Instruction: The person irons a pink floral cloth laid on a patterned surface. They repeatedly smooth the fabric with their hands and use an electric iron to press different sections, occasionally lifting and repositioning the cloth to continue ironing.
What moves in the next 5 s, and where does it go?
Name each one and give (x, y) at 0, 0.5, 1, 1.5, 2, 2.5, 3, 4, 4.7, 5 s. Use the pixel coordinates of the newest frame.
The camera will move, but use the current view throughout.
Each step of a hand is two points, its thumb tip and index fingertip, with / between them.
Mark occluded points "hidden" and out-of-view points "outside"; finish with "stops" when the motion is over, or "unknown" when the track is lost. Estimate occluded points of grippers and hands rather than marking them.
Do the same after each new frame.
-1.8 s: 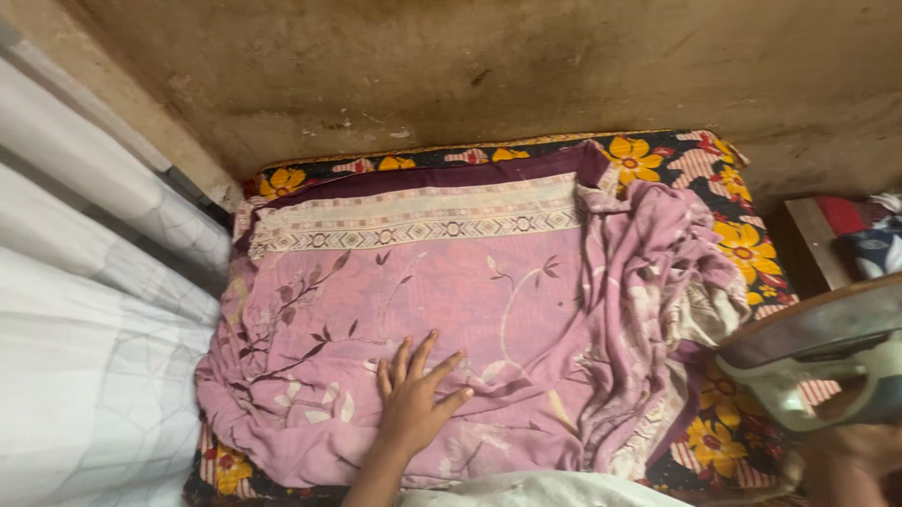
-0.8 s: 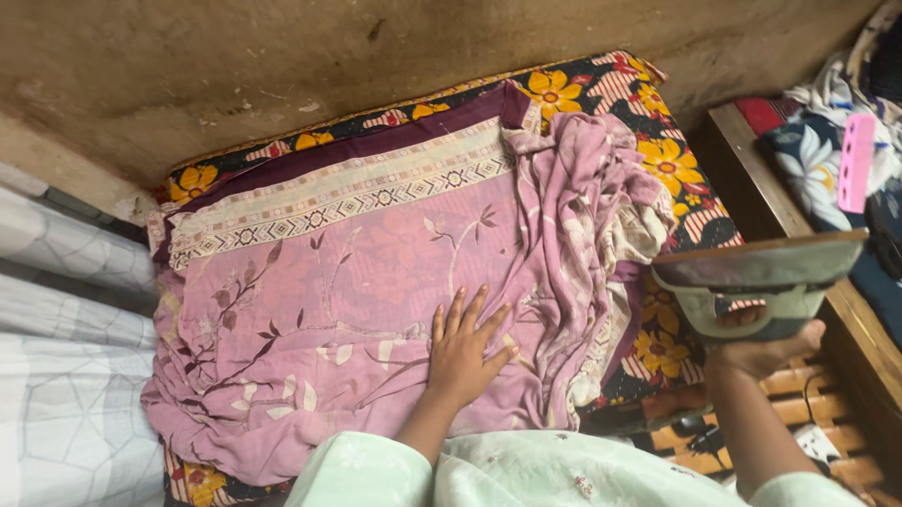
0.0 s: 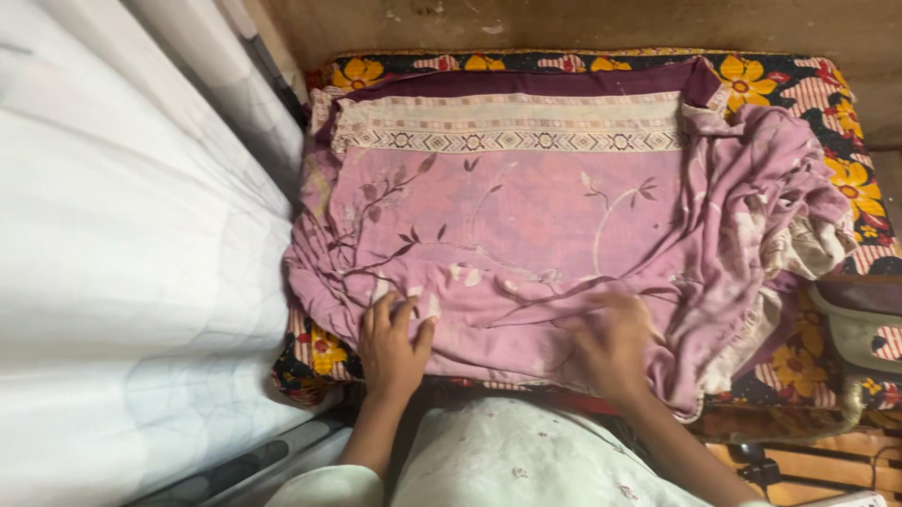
pink floral cloth: (550, 239) (485, 237) (466, 209) (540, 172) (516, 214) (502, 235) (539, 233) (532, 181) (566, 181) (583, 167)
left hand: (434, 323)/(417, 295) (369, 299)/(352, 310) (291, 257)/(311, 239) (310, 142)/(315, 117) (422, 317)/(422, 297) (360, 319)/(307, 292) (438, 225)/(427, 201) (522, 146)/(513, 131) (434, 141)/(437, 123) (380, 31)/outside
right hand: (575, 333)/(597, 301) (440, 347)/(435, 325) (463, 279)/(467, 267) (736, 173)/(738, 161) (687, 301)/(667, 280) (577, 271)/(586, 212) (669, 175)/(671, 174) (582, 142)/(565, 132) (865, 69)/(840, 55) (835, 41)/(854, 20)

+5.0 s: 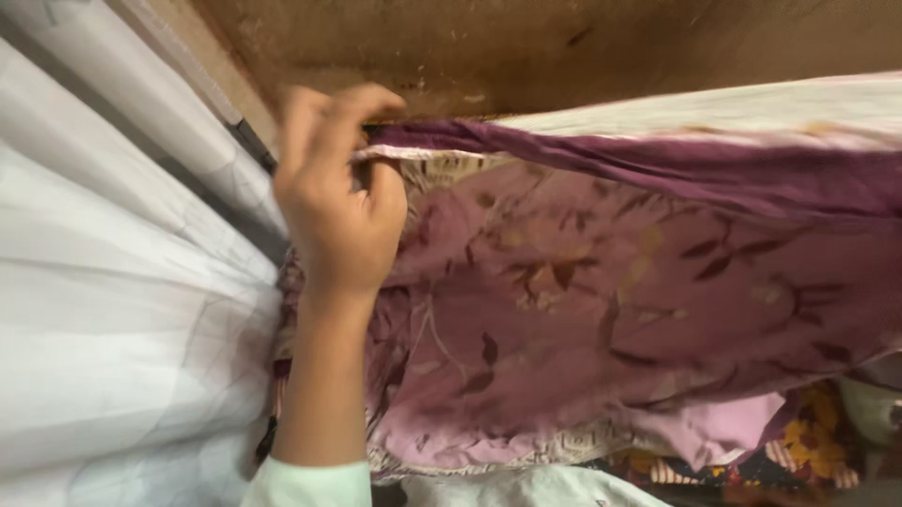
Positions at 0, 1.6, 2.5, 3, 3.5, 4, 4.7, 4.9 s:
pink floral cloth: (606, 289) (510, 245) (501, 218) (504, 227) (498, 216) (503, 227) (524, 246) (531, 265)
left hand: (368, 165)/(384, 124) (363, 85)/(359, 83) (388, 62)/(384, 67) (395, 129)/(389, 110) (378, 79)/(371, 73) (393, 116)/(377, 94) (448, 429)/(436, 359) (413, 406)/(391, 358)

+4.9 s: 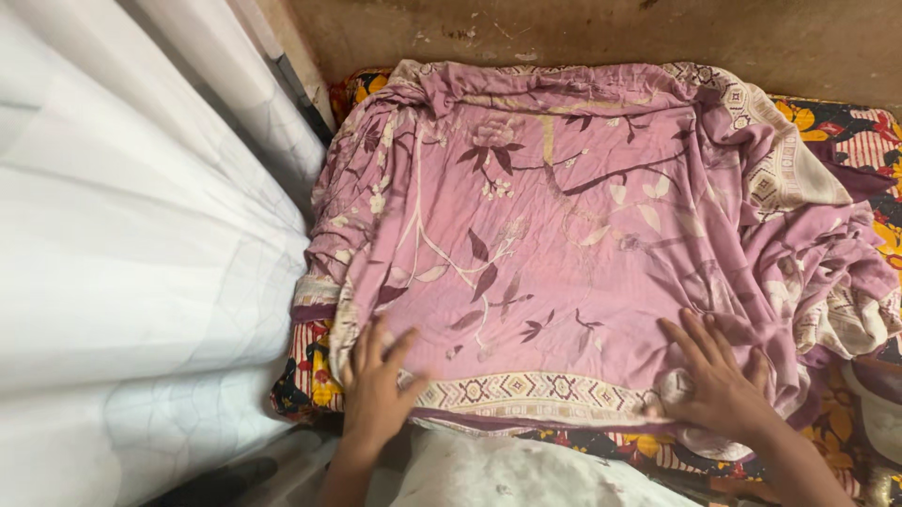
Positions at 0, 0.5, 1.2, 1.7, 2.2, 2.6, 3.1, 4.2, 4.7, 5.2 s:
pink floral cloth: (564, 253) (574, 258) (567, 229) (552, 201) (563, 193) (579, 189) (573, 209) (568, 239) (569, 245) (568, 250)
left hand: (431, 378)/(414, 329) (390, 310)/(380, 286) (466, 132)/(443, 76) (451, 72)/(453, 74) (462, 97)/(455, 75) (459, 295)/(446, 263) (414, 305)/(403, 296) (365, 342)/(353, 315) (353, 370)/(342, 354) (489, 368)/(479, 327)
right hand: (659, 413)/(666, 321) (730, 355)/(766, 311) (668, 148)/(712, 99) (677, 97)/(673, 103) (645, 118)/(670, 79) (604, 318)/(614, 270) (733, 330)/(771, 293) (736, 423)/(740, 410) (748, 442)/(774, 441) (602, 350)/(612, 320)

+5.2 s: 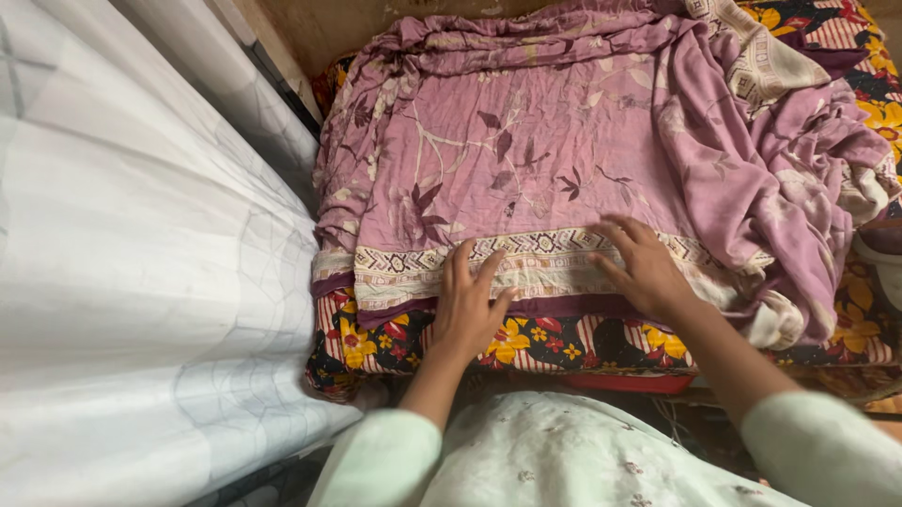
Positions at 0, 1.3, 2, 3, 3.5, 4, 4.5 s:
pink floral cloth: (557, 169) (565, 163) (565, 163) (569, 168) (543, 171) (527, 165) (546, 176)
electric iron: (885, 261) outside (655, 244) (665, 291) (678, 164) (642, 221) (689, 279)
left hand: (500, 287)/(485, 253) (573, 329)/(576, 309) (561, 326)/(564, 312) (560, 285)/(546, 269) (551, 324)/(514, 279) (532, 321)/(488, 269) (519, 320)/(480, 282)
right hand: (604, 257)/(609, 230) outside (683, 226)/(678, 204) (665, 264)/(677, 261) (673, 123)/(686, 131) (616, 215)/(624, 194) (705, 290)/(690, 248)

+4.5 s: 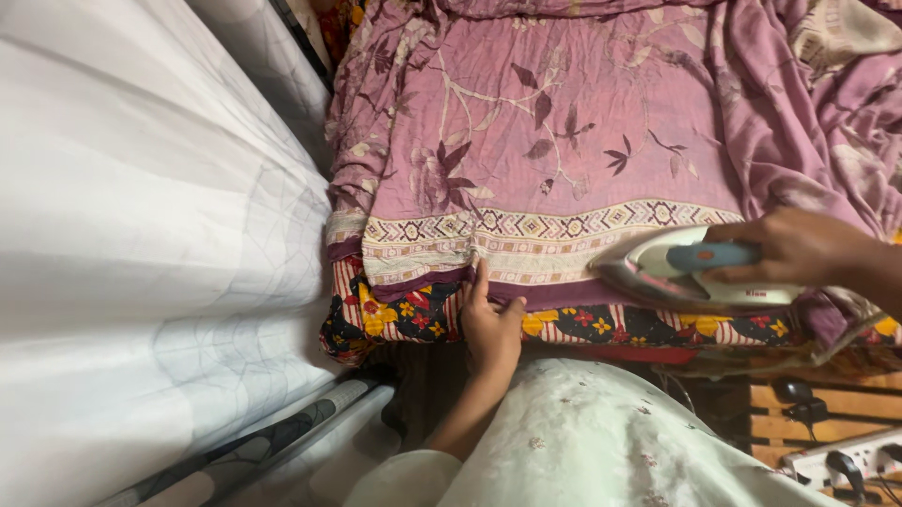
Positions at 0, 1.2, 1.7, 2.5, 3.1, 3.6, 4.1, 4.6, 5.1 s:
pink floral cloth: (564, 148) (601, 127) (581, 125) (568, 120) (533, 118) (558, 113) (553, 123) stops
electric iron: (693, 268) (652, 259) (617, 262) (554, 267) (433, 249) (430, 257) (574, 277) (682, 223) (599, 251)
left hand: (521, 301)/(483, 259) (457, 273)/(423, 236) (456, 295)/(443, 270) (371, 271)/(337, 240) (310, 261)/(261, 228) (295, 270)/(290, 261) (414, 253)/(416, 245) (495, 249)/(465, 211) (487, 150)/(492, 127)
right hand: (719, 283)/(705, 237) (639, 268)/(637, 238) (605, 274)/(604, 242) (551, 279)/(552, 247) (423, 255)/(431, 225) (425, 269)/(430, 240) (567, 286)/(571, 251) (664, 207)/(688, 191) (590, 258)/(597, 229)

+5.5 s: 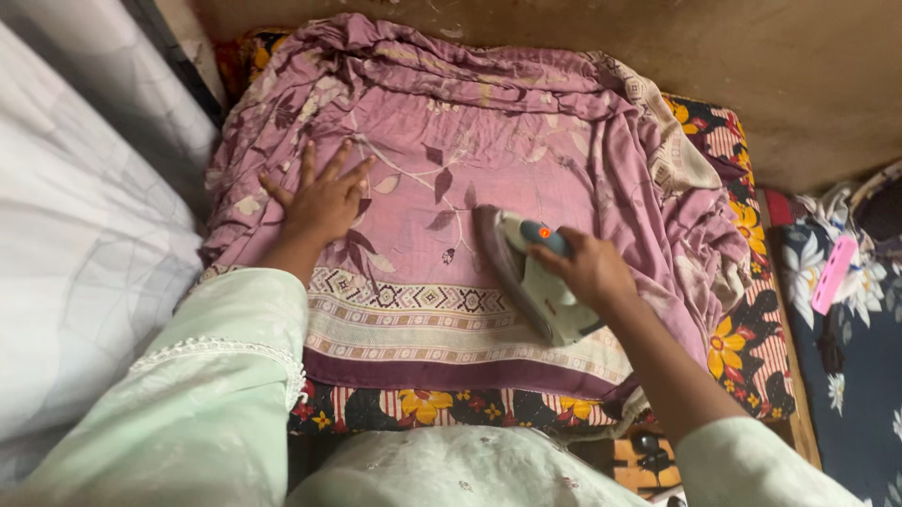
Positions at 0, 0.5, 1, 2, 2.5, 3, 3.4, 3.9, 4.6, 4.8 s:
electric iron: (540, 275) (423, 305) (428, 199) (396, 280) (512, 222) (542, 243) (542, 231) (460, 237) (526, 253) (503, 243)
left hand: (359, 185)/(371, 158) (339, 161)/(353, 139) (312, 197)/(308, 182) (303, 177)/(329, 126) (379, 203)/(384, 168) (332, 153)/(325, 120) (333, 147)/(323, 113) (337, 100)/(331, 92) (502, 120)/(504, 92) (530, 133)/(537, 108)
right hand: (531, 249)/(549, 245) (418, 326)/(428, 293) (411, 175)/(440, 168) (369, 267)/(403, 254) (504, 182)/(528, 212) (544, 206)/(550, 232) (550, 194)/(559, 235) (456, 214)/(466, 241) (525, 232)/(538, 258) (495, 227)/(515, 249)

